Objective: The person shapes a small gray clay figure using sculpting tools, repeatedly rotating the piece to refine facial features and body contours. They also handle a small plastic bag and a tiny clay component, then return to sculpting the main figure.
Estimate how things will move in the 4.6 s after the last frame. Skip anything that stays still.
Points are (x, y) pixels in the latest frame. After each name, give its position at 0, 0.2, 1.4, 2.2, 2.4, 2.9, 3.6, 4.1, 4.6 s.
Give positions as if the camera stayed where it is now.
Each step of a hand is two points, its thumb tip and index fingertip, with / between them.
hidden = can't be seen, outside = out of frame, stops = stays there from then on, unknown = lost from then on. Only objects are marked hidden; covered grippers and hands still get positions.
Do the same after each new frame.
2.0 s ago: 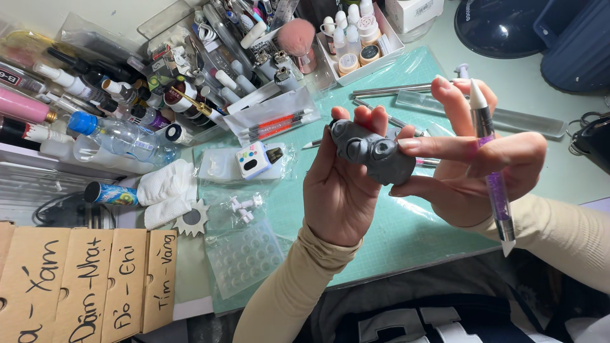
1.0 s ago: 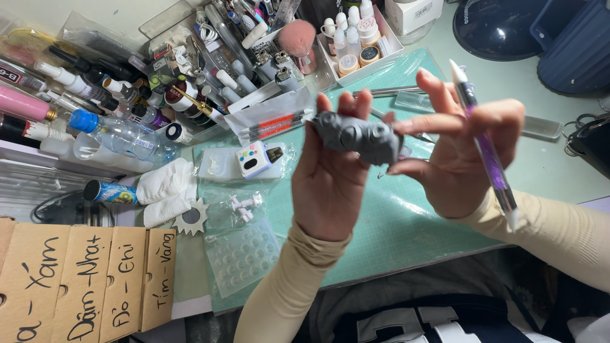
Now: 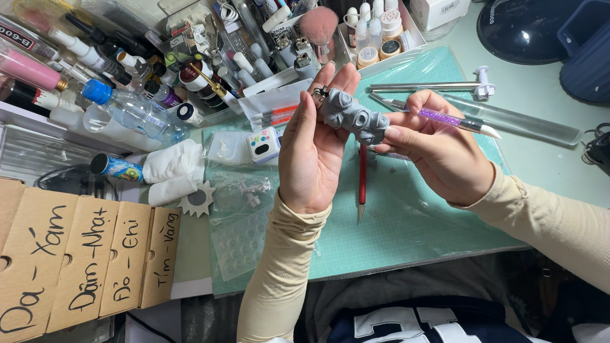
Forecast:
gray clay figure on a lighter: (353, 116) (360, 115) (398, 189) (356, 85) (359, 86) (430, 31) (455, 39) (452, 40) (447, 44)
purple glitter sculpting tool: (441, 117) (463, 122) (518, 191) (597, 58) outside outside outside outside outside
left hand: (302, 96)/(331, 65) (308, 100)/(329, 65) (323, 155)/(374, 156) (361, 54)/(353, 56) (363, 56)/(354, 57) outside/(440, 4) (472, 6)/(465, 4) (471, 7)/(461, 6) unknown
right hand: (399, 130)/(411, 117) (405, 132)/(430, 113) (439, 215)/(455, 187) (539, 45)/(504, 29) (541, 46)/(505, 30) outside outside/(606, 8) outside/(602, 5) outside

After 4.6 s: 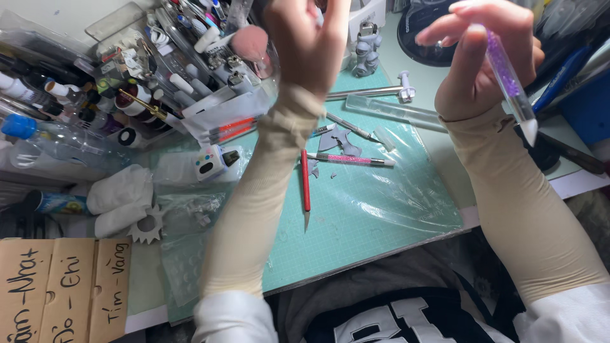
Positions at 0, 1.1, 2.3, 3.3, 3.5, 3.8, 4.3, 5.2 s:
purple glitter sculpting tool: (505, 71) (262, 159) (253, 159) stops
pink glitter sculpting tool: (349, 160) (349, 160) (341, 145) (328, 250) stops
blue glitter sculpting tool: (318, 131) (318, 131) (288, 144) (294, 125) stops
flat gray clay piece: (331, 140) (331, 140) hidden (313, 116) (283, 100) (272, 120) (250, 153) (292, 176)
crumpled gray clay scraps: (351, 149) (351, 149) (351, 149) (351, 149) (351, 149) (351, 149) (351, 149) (363, 121)
right hand: (472, 40)/(470, 11) (326, 140)/(336, 127) (344, 123)/(353, 112) (328, 201)/(323, 187) (327, 189)/(325, 178) (302, 186)/(297, 174) (367, 179)/(356, 168) (366, 118)/(358, 108)

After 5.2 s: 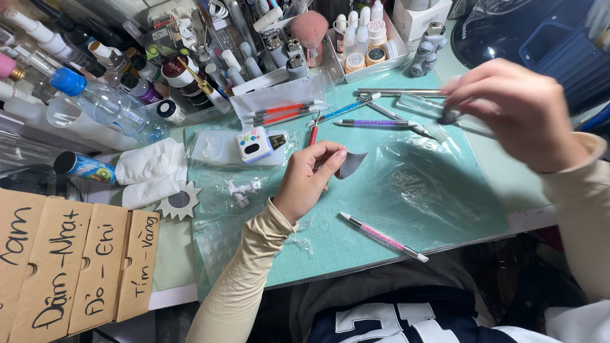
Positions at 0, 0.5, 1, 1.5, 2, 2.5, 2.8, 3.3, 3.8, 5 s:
pink glitter sculpting tool: (383, 237) (383, 237) (383, 237) (369, 237) (352, 161) (338, 151) stops
flat gray clay piece: (350, 164) (360, 166) (378, 168) (373, 176) (369, 177) stops
crumpled gray clay scraps: (449, 114) (473, 145) (471, 132) stops
clear plastic film: (301, 238) (301, 238) (301, 238) (301, 238) (301, 238) (294, 237) (290, 237) (275, 215) (258, 243) (405, 220)
translucent silicone mold: (224, 243) (224, 243) (224, 243) (224, 243) (224, 243) (224, 243) (224, 243) (224, 243) (200, 258) (234, 236)
left hand: (342, 154)/(348, 155) (357, 167)/(356, 156) (368, 178)/(376, 167) (371, 210)/(372, 177) (398, 250)/(372, 180) (315, 244)/(320, 228) (281, 227)/(278, 222) (260, 220)/(256, 211) (144, 232)/(160, 218) (378, 230)/(378, 226)
right hand: (456, 111)/(452, 99) (472, 156)/(463, 135) (462, 156)/(470, 131) (395, 269)/(376, 230) (378, 166)/(366, 151) (358, 193)/(347, 182) (366, 209)/(349, 198) (264, 232)/(263, 192) (297, 238)/(284, 229) (439, 189)/(431, 190)

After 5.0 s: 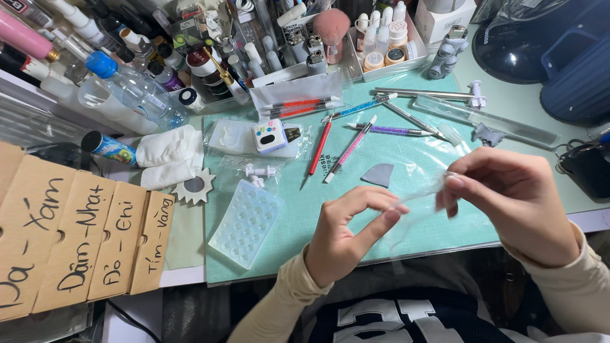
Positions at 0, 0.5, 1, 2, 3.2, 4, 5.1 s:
clear plastic film: (419, 212) (401, 224) (420, 229) (410, 197) (391, 187) (388, 185) (383, 187)
left hand: (395, 216)/(394, 214) (394, 211)/(398, 215) (396, 250)/(399, 211) (369, 224)/(371, 189) (360, 223)/(361, 164) (357, 224)/(353, 168) (378, 210)/(368, 165)
right hand: (457, 182)/(448, 183) (461, 212)/(448, 162) (459, 193)/(450, 159) (462, 190)/(446, 141) (426, 190)/(403, 141) (426, 192)/(402, 143) (399, 197)/(381, 152)

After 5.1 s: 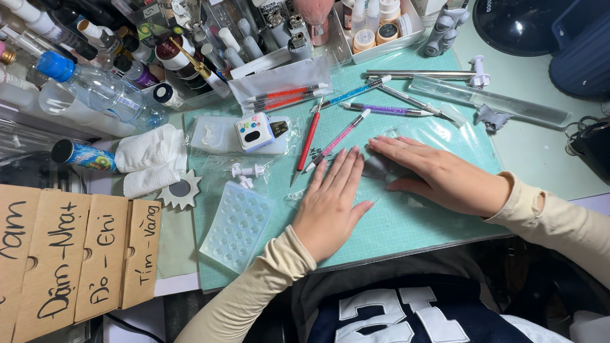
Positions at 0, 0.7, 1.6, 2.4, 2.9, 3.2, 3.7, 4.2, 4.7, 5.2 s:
clear plastic film: (374, 183) (383, 168) stops
white plunger cutter: (478, 72) (478, 72) (486, 68) (501, 49) (502, 44) (502, 41) (411, 115) (379, 151) (378, 156) (376, 156)
left hand: (371, 205)/(358, 156) (393, 226)/(373, 157) (402, 243)/(389, 159) (397, 237)/(388, 160) (398, 236)/(389, 161) (397, 236)/(388, 161) (399, 236)/(393, 166) (399, 240)/(395, 166) (401, 242)/(397, 169) (401, 244)/(398, 172)
right hand: (393, 190)/(371, 143) (397, 198)/(380, 142) (490, 54)/(506, 43) (505, 47)/(509, 38) (512, 46)/(499, 27) (498, 40)/(488, 12) (417, 123)/(392, 92) (385, 163)/(372, 133) (388, 164)/(373, 137) (385, 170)/(369, 141)

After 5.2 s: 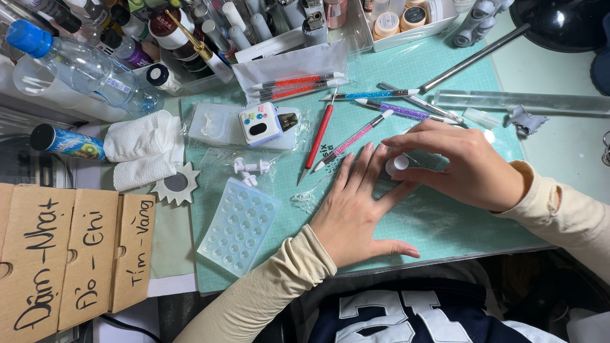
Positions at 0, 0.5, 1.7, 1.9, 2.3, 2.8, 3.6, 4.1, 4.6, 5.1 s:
left hand: (415, 258)/(416, 179) (415, 258)/(417, 177) (390, 184)/(384, 174) (394, 192)/(384, 174) (392, 198)/(378, 192) (393, 197)/(385, 177) (388, 202)/(373, 200) (385, 199)/(371, 203) (381, 193)/(379, 179) (375, 185)/(403, 157)
right hand: (404, 178)/(389, 146) (406, 173)/(398, 154) (401, 178)/(414, 166) (403, 179)/(416, 166) (405, 182)/(419, 169) (406, 182)/(408, 165) (428, 187)/(408, 162) (428, 189)/(409, 163) (433, 177)/(408, 166) (431, 187)/(395, 178)

